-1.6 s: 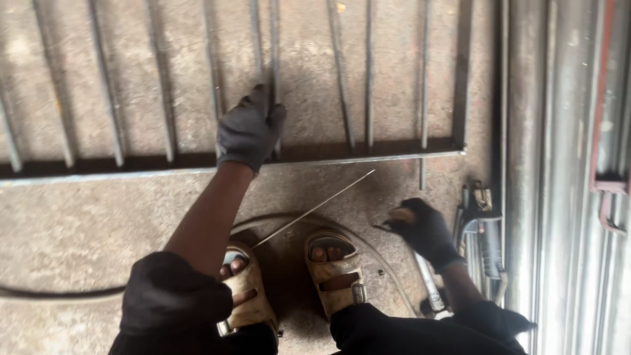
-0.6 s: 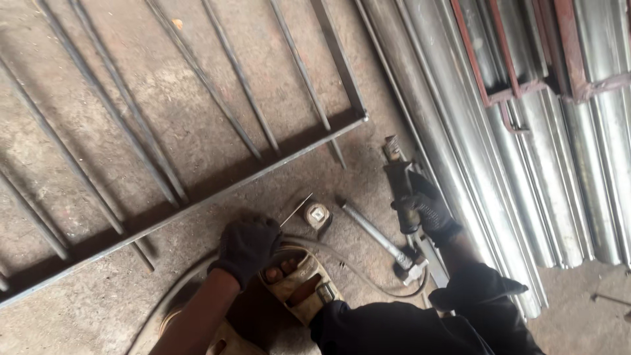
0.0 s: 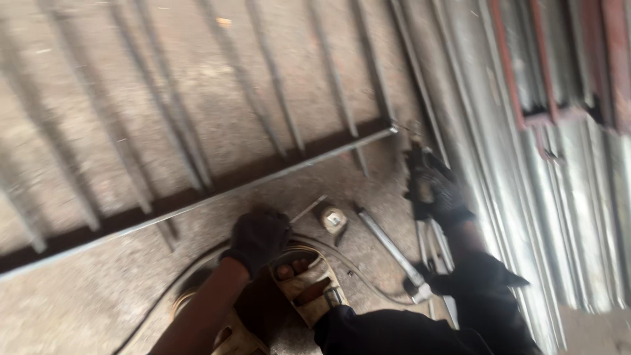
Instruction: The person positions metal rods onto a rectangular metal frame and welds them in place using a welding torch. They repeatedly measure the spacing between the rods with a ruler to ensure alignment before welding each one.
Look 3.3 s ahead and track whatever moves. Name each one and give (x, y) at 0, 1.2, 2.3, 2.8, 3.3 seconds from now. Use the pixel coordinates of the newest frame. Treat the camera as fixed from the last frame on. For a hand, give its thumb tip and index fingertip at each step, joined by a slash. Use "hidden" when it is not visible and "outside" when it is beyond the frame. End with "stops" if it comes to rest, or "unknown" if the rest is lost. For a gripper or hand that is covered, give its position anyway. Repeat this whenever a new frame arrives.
thin welding electrode: (294, 219) (283, 231) hidden hidden hidden
left hand: (288, 229)/(279, 229) (274, 249)/(269, 242) outside outside outside
right hand: (427, 168)/(424, 153) (409, 168)/(419, 158) outside outside outside

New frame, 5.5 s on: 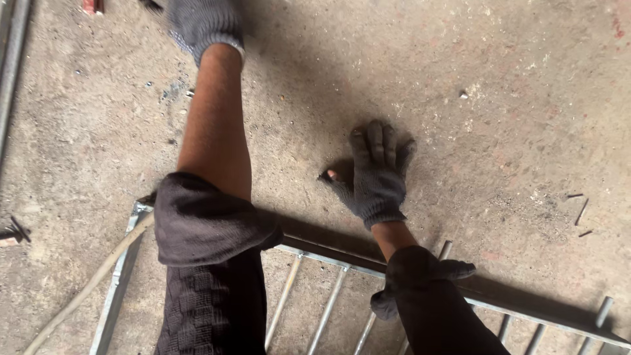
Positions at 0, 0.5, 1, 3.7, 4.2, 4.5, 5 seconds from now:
grey welding ground cable: hidden hidden (100, 281) outside stops
right hand: (329, 174)/(357, 129) (329, 178)/(357, 132) (328, 182)/(354, 135) outside outside outside outside

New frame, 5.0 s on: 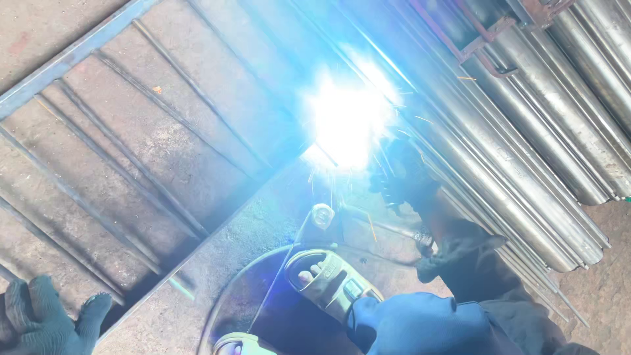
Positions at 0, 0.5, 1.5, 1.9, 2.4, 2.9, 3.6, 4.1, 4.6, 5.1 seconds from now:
small tape measure: (322, 215) (322, 215) (322, 215) (322, 215) (322, 215) (322, 215) (322, 215) (322, 215) (302, 228) (304, 230)
welding electrode holder: (383, 153) (368, 144) (370, 140) (368, 143) (372, 145) (370, 145) (385, 142) (377, 141) (381, 151) (381, 151)
round steel rod: (116, 166) (116, 166) (116, 166) (116, 166) (116, 166) (116, 166) (116, 166) (116, 166) (116, 166) (91, 138)
left hand: (102, 299)/(40, 292) (95, 307)/(32, 305) (107, 300)/(39, 293) (108, 300)/(40, 292) (108, 299)/(41, 290) (105, 301)/(40, 294) (95, 317)/(29, 315) (88, 301)/(13, 297) (147, 252)/(99, 217) (151, 182)/(120, 177)
right hand: (377, 147)/(368, 145) (358, 155)/(368, 139) (360, 153)/(365, 138) (354, 157)/(360, 146) (357, 156)/(364, 151) (359, 158)/(362, 154) (361, 173)/(384, 136) (347, 177)/(359, 154) (295, 238)/(284, 220) (296, 231)/(283, 207)

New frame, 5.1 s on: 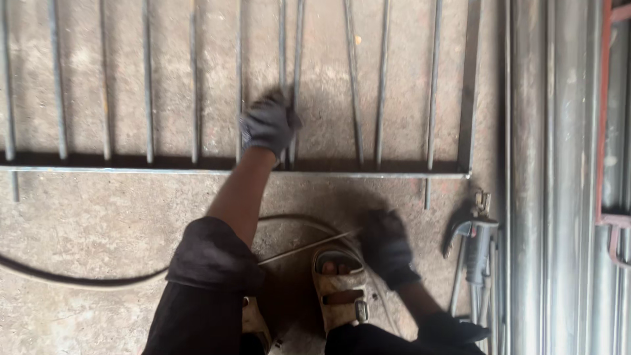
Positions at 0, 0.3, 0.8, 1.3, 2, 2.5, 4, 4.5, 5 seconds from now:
small tape measure: (367, 238) (368, 240) (373, 230) (373, 230) (373, 230) (381, 229) outside outside (434, 13)
thin welding electrode: (306, 248) (306, 248) (313, 246) (301, 245) (471, 170) (430, 215) stops
round steel rod: (283, 59) (272, 62) (266, 61) (257, 59) (304, 53) stops
round steel rod: (298, 61) (298, 61) (298, 61) (298, 61) (298, 61) (298, 61) (298, 61) (285, 73) (285, 66)
left hand: (290, 116)/(274, 97) (290, 114)/(264, 87) (289, 109)/(260, 77) (298, 118)/(274, 91) (352, 172)/(345, 128) (327, 114)/(299, 78) outside (297, 71)/(276, 45) (292, 59)/(284, 78)
right hand: (357, 235)/(363, 208) (363, 248)/(368, 222) (324, 251)/(324, 230) (350, 244)/(348, 238) (441, 219)/(432, 231) (364, 246)/(373, 227) outside (406, 18)/outside (417, 34)/(429, 4)

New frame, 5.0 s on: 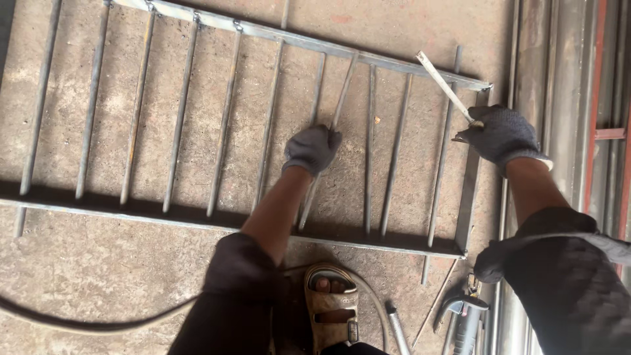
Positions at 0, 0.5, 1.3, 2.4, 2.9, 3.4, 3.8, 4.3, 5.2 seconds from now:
small tape measure: (477, 125) (482, 131) (463, 127) (393, 85) (351, 70) (353, 72) (352, 70) (352, 71) (348, 74)
round steel rod: (313, 126) (300, 133) (306, 142) stops
left hand: (337, 132)/(323, 144) (311, 121)/(299, 129) (314, 134)/(298, 112) (316, 143)/(301, 122) (316, 139)/(303, 125) (316, 143)/(304, 124) (318, 142)/(304, 122) (319, 144)/(305, 123) (317, 139)/(304, 117)
right hand: (458, 137)/(470, 113) (463, 140)/(473, 117) (448, 139)/(456, 115) (396, 104)/(398, 92) (365, 90)/(360, 80) (366, 89)/(361, 80) (361, 90)/(354, 77) stops

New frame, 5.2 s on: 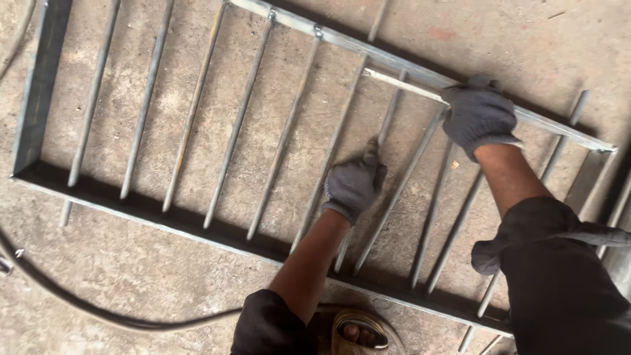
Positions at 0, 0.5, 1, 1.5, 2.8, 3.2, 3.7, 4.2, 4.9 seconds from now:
left hand: (381, 161)/(372, 130) (382, 169)/(373, 134) (383, 167)/(373, 137) (384, 169)/(375, 136) (386, 170)/(376, 141) stops

